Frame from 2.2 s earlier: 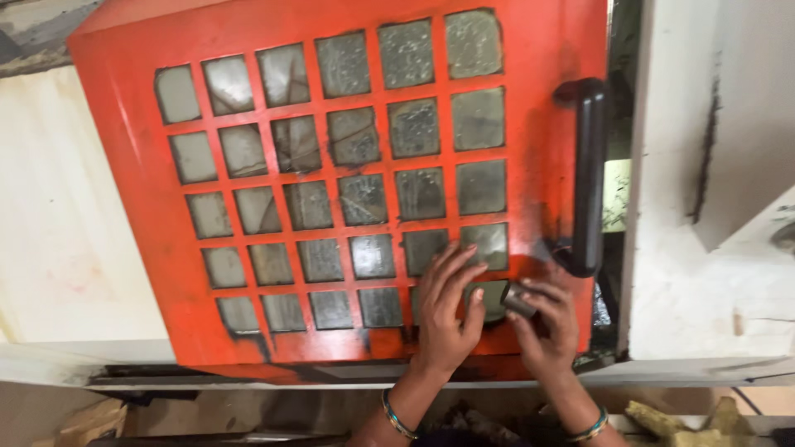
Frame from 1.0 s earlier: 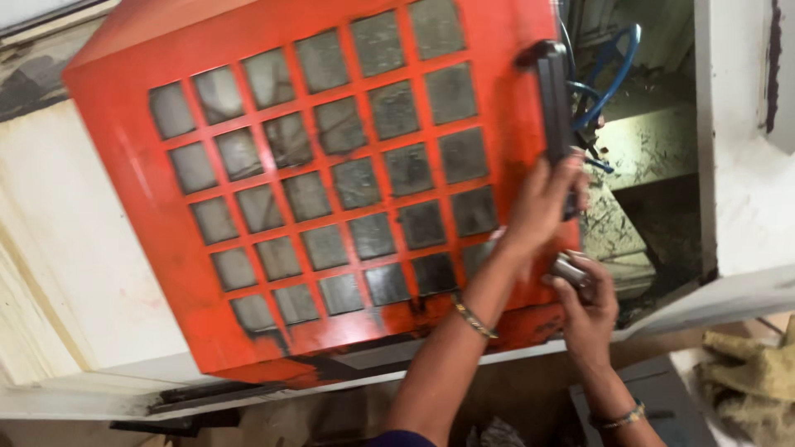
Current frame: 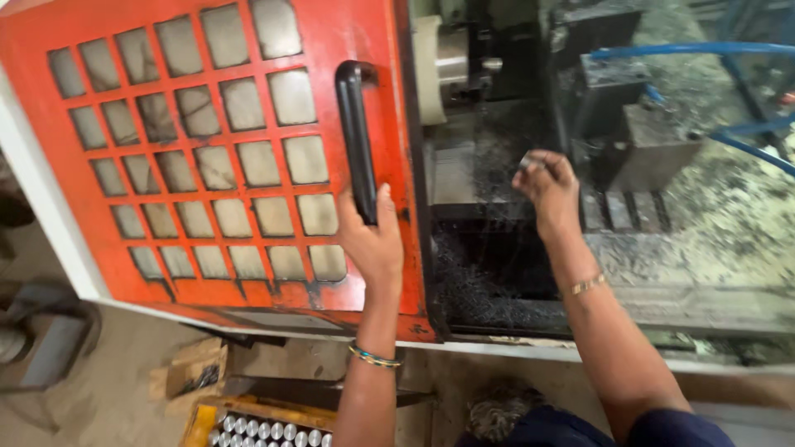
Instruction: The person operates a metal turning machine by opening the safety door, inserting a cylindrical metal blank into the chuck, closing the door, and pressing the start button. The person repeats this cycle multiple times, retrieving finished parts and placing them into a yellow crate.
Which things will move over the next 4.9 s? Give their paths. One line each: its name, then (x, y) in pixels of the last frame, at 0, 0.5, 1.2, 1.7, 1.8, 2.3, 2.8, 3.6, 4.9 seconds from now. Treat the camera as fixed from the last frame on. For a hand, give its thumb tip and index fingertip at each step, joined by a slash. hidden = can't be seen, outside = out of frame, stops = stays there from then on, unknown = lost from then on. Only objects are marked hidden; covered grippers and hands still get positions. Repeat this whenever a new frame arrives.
orange sliding safety door with grid window: (195, 169) (196, 173) (190, 175) (193, 175) (194, 176) (195, 176) (190, 177) (192, 180) (166, 132)
small steel cylinder: (528, 165) (511, 94) (524, 83) (500, 68) (501, 68) (496, 66) (497, 69) stops
small steel cylinder: (492, 65) (492, 65) (511, 75) (516, 81) (516, 83) (515, 82) (514, 83) (514, 85) hidden
left hand: (384, 186)/(364, 181) (378, 208)/(347, 201) (370, 217)/(341, 210) (371, 218)/(341, 213) (372, 217)/(343, 213) (374, 214)/(345, 211) (372, 227)/(343, 224) (368, 238)/(338, 230) (364, 247)/(341, 235)
right hand: (531, 162)/(532, 152) (515, 52)/(509, 65) (528, 60)/(511, 62) (502, 52)/(501, 57) (505, 51)/(503, 62) (501, 65)/(502, 57) (503, 53)/(503, 77) (501, 67)/(504, 81) (495, 73)/(498, 72)

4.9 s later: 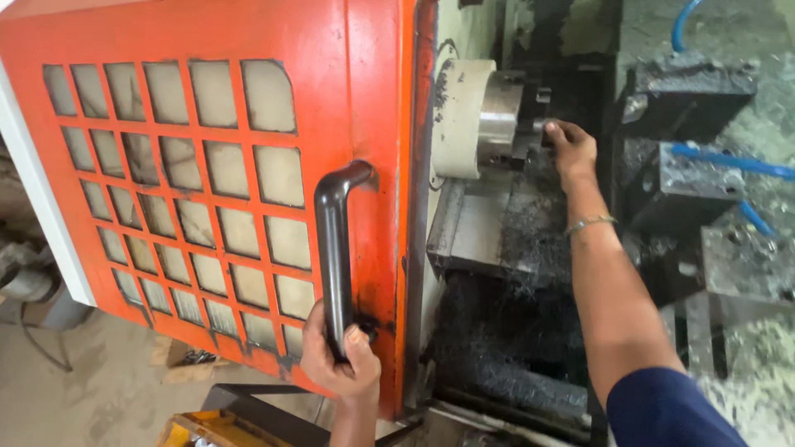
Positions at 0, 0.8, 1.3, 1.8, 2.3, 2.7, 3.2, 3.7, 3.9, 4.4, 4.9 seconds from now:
orange sliding safety door with grid window: (158, 160) (175, 156) (420, 197) (638, 264) (613, 343) stops
small steel cylinder: hidden (639, 390) outside hidden hidden hidden outside outside outside outside outside
left hand: (348, 326)/(328, 300) (391, 312)/(383, 283) (580, 363)/(557, 298) outside outside outside outside outside outside outside outside
right hand: (544, 119)/(549, 116) (644, 366)/(619, 365) outside unknown

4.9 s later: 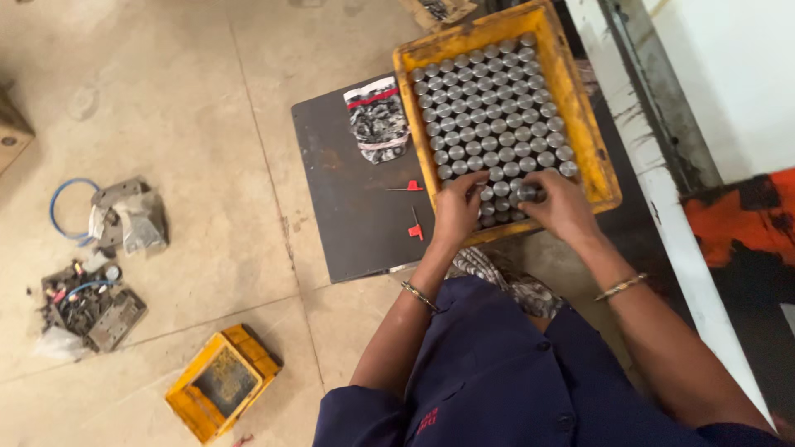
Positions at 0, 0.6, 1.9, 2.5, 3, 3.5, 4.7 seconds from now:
small steel cylinder: (527, 194) (492, 207) hidden hidden hidden hidden hidden
left hand: (481, 187)/(485, 172) (469, 209)/(478, 199) outside outside outside outside outside
right hand: (522, 206)/(527, 183) (495, 213)/(497, 193) outside outside outside outside outside

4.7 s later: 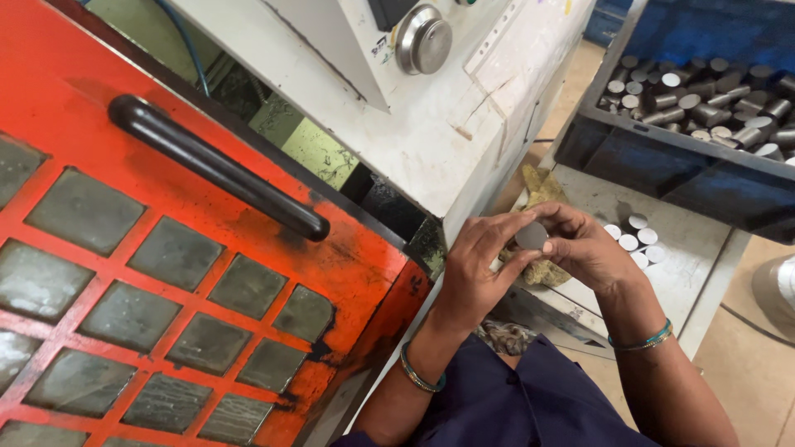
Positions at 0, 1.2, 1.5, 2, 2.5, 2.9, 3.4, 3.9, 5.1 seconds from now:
small steel cylinder: (532, 236) (493, 233) (480, 234) (451, 255) (387, 265) (354, 282) (373, 231) (349, 187) (306, 211)
left hand: (535, 253)/(530, 212) (478, 247)/(471, 228) (462, 258)/(454, 239) (448, 285)/(424, 259) (383, 297)/(354, 281) (340, 311)/(320, 298) (307, 301)/(298, 286) (303, 281)/(242, 281) (306, 276)/(250, 277)
right hand: (545, 247)/(532, 218) (496, 249)/(486, 212) (481, 250)/(471, 215) (465, 269)/(446, 230) (409, 265)/(396, 234) (375, 289)/(358, 248) (384, 246)/(365, 203) (349, 196)/(345, 171) (316, 223)/(301, 197)

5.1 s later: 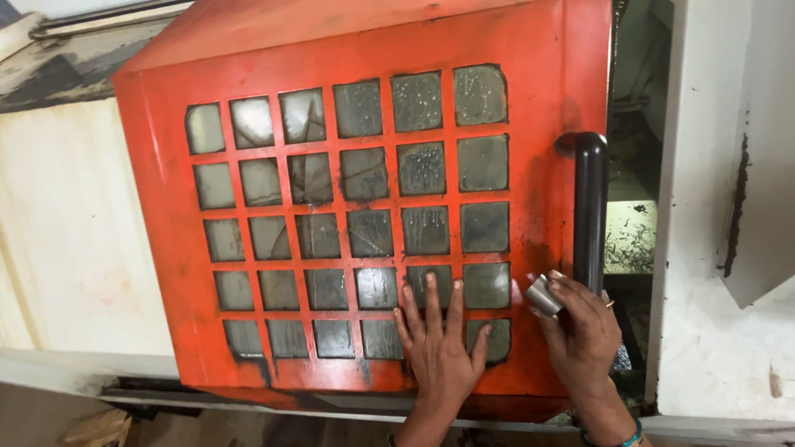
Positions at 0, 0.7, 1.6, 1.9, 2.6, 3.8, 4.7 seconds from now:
left hand: (484, 324)/(456, 284) (483, 323)/(455, 284) (479, 334)/(450, 300) (476, 329)/(450, 298) (470, 340)/(448, 304) (467, 338)/(443, 302) (464, 339)/(441, 305)

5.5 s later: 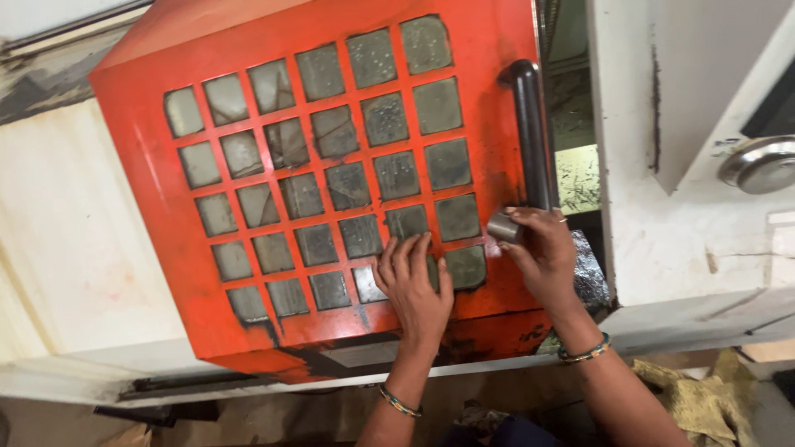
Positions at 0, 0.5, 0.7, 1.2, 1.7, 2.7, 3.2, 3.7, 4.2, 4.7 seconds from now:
small steel cylinder: (504, 227) (503, 229) (503, 234) (506, 237) (507, 238) (514, 267) (523, 273) (536, 272) (528, 277) (524, 286)
left hand: (442, 260)/(426, 234) (519, 139)/(522, 123) (538, 122)/(556, 121) (541, 125)/(558, 132) (541, 124)/(558, 135) (542, 127)/(558, 137) (540, 130)/(555, 140) (540, 138)/(551, 146) (541, 144)/(555, 146) (536, 146)/(550, 151)
right hand: (503, 242)/(517, 217) (500, 245)/(516, 220) (501, 249)/(516, 225) (504, 252)/(517, 228) (506, 252)/(518, 227) (512, 280)/(527, 266) (515, 283)/(531, 260) (525, 283)/(540, 256) (522, 287)/(532, 262) (508, 294)/(528, 273)

